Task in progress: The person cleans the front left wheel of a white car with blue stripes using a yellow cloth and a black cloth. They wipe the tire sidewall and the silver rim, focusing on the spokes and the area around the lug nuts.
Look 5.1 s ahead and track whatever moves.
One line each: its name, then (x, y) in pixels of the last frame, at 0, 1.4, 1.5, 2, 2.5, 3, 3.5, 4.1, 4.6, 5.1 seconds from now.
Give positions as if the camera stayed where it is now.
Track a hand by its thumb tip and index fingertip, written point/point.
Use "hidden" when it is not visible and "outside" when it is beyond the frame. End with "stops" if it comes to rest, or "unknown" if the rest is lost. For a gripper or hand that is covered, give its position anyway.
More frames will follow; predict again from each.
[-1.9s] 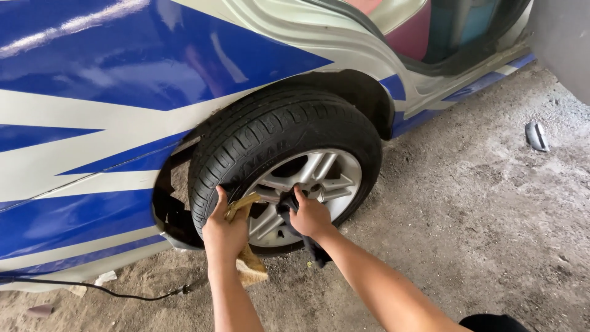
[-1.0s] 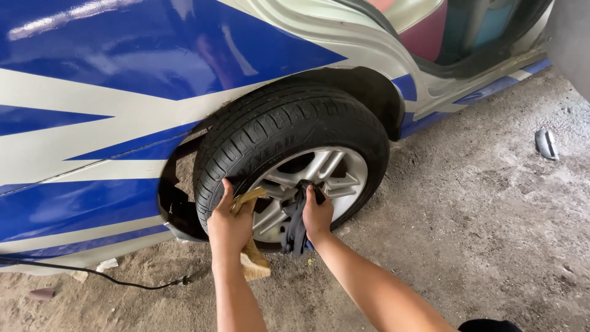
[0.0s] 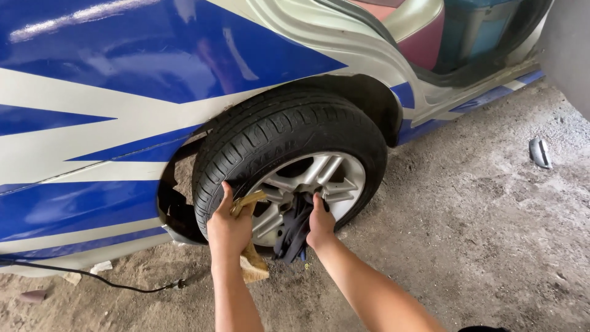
yellow cloth: (253, 247) (249, 249) (249, 249) (250, 249) (254, 251) (253, 248) (250, 250) (246, 247) (246, 242) (244, 236)
black cloth: (296, 226) (297, 203) (296, 202) (300, 219) (292, 216) (302, 203) (302, 199) (304, 196) (296, 205) (299, 193)
left hand: (252, 207)/(232, 184) (250, 209)/(231, 186) (248, 209)/(230, 186) (248, 207)/(230, 185) (253, 208)/(232, 184) (254, 205)/(235, 186) (248, 204)/(233, 184) (246, 205)/(233, 184) (243, 203)/(235, 186) (239, 201)/(234, 186)
right hand: (316, 190)/(320, 210) (288, 214)/(302, 192) (288, 215)/(302, 192) (294, 204)/(302, 202) (281, 213)/(288, 212) (305, 218)/(305, 188) (300, 206)/(307, 191) (300, 197)/(305, 194) (286, 215)/(304, 193) (307, 186)/(297, 182)

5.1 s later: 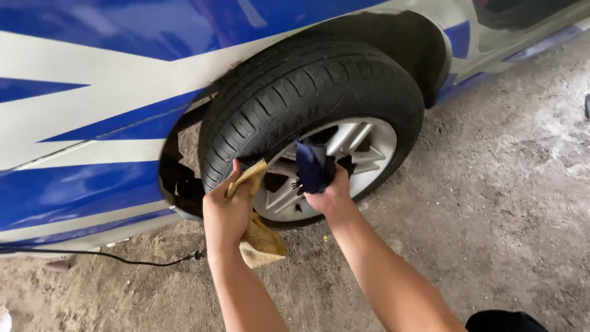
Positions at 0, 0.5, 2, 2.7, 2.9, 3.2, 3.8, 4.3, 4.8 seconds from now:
yellow cloth: (257, 226) (257, 228) (263, 225) (265, 222) (263, 222) (266, 220) (271, 228) stops
black cloth: (316, 169) (321, 179) (345, 169) (348, 161) (355, 163) (366, 150) (335, 166) (337, 171) (345, 160)
left hand: (249, 186)/(243, 167) (251, 186)/(242, 170) (255, 182)/(241, 166) (254, 182)/(242, 168) (253, 180)/(241, 168) (260, 179)/(243, 165) (268, 182)/(243, 164) stops
right hand: (325, 161)/(314, 157) (318, 195)/(323, 169) (351, 145)/(363, 144) (336, 165)/(341, 163) (342, 159)/(345, 162) (347, 148)/(354, 144) (350, 140)/(362, 145) (345, 133)/(358, 139) (336, 157)/(341, 163)

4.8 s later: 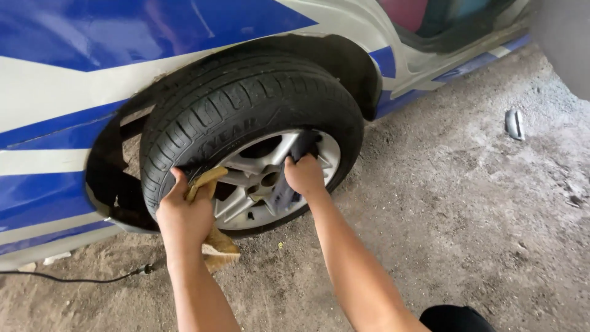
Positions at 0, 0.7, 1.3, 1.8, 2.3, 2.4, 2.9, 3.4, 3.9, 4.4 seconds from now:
yellow cloth: (215, 229) (219, 231) (221, 237) (216, 221) (212, 218) (210, 217) (215, 213) (236, 203) (224, 192) (233, 199)
black cloth: (295, 166) (290, 156) (291, 174) (313, 154) (313, 160) (322, 147) (315, 151) (287, 159) (299, 163) (302, 167)
left hand: (212, 186)/(188, 169) (216, 188)/(172, 169) (219, 196)/(183, 173) (217, 196)/(180, 173) (208, 197)/(181, 171) (207, 196)/(183, 172) (210, 197)/(184, 172) (237, 192)/(207, 172) (221, 193)/(185, 163) (230, 200)/(202, 164)
right hand: (286, 163)/(292, 169) (284, 169)/(287, 160) (279, 170)/(283, 174) (314, 146)/(326, 142) (312, 138)/(326, 131) (322, 130)/(339, 121) (297, 157)/(309, 151) (271, 156)/(285, 152) (294, 148)/(302, 149) (315, 145)/(324, 150)

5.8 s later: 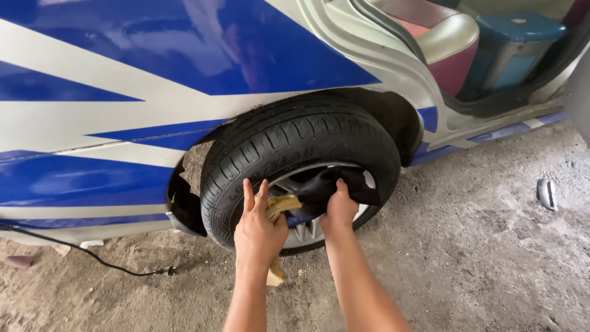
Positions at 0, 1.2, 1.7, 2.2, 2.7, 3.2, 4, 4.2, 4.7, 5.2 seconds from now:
yellow cloth: (278, 219) (308, 191) (322, 177) (322, 193) (304, 193) (296, 192) (292, 194) (303, 192) (294, 197) (302, 199)
black cloth: (327, 191) (331, 193) (318, 205) (335, 225) (351, 200) (330, 209) (326, 211) (334, 209) (324, 217) (328, 216)
left hand: (283, 221)/(267, 183) (312, 197)/(300, 165) (326, 179)/(317, 152) (339, 188)/(326, 154) (331, 191)/(322, 149) (317, 195)/(316, 144) (309, 198)/(317, 149) (312, 196)/(317, 148) (308, 199)/(315, 152) (310, 200)/(325, 170)
right hand: (335, 175)/(344, 186) (327, 181)/(334, 184) (316, 195)/(312, 197) (332, 195)/(337, 196) (353, 200)/(356, 198) (339, 190)/(343, 193) (338, 192)/(336, 197) (328, 215)/(335, 209) (323, 201)/(330, 200) (332, 205)/(336, 202)

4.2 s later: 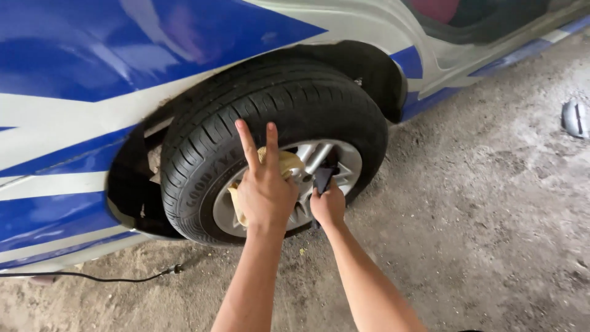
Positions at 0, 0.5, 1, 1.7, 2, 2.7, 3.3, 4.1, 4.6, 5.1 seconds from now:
yellow cloth: (267, 180) (258, 188) (268, 188) (314, 228) (307, 228) (305, 253) (320, 225) (333, 160) (310, 173) (313, 162)
black cloth: (323, 182) (314, 192) (315, 193) (321, 175) (350, 178) (267, 185) (258, 195) (288, 191) (277, 195) (273, 189)
left hand: (282, 181)/(272, 125) (277, 185)/(272, 130) (280, 187)/(289, 149) (300, 191)/(305, 196) (304, 197)/(298, 192) (284, 209)/(288, 214) (284, 204)/(287, 208) (289, 204)/(284, 203) (272, 205)/(270, 206) (269, 199)/(262, 200)
right hand: (316, 190)/(325, 182) (308, 177)/(319, 172) (315, 181)/(322, 175) (315, 185)/(320, 174) (341, 188)/(340, 161) (292, 169)/(307, 166) (295, 226)/(288, 211) (336, 154)/(347, 136) (308, 159)/(317, 154) (303, 180)/(322, 150)

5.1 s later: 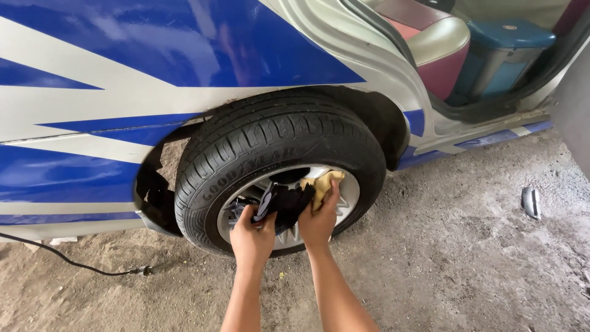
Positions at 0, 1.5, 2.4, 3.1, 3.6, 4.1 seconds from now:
yellow cloth: (322, 187) (313, 203) (310, 228) (332, 210) (318, 205) (315, 210)
black cloth: (281, 204) (273, 200) (274, 198) (280, 194) (272, 197) (269, 197)
left hand: (276, 213)/(268, 212) (263, 205)/(259, 210) (262, 205)/(259, 207) (270, 199)/(267, 207) (262, 202)/(263, 207) (256, 203)/(259, 208)
right hand: (309, 201)/(332, 179) (315, 195)/(328, 175) (311, 195)/(314, 192) (332, 186)/(317, 188) (322, 175)/(325, 178) (327, 177)/(321, 185)

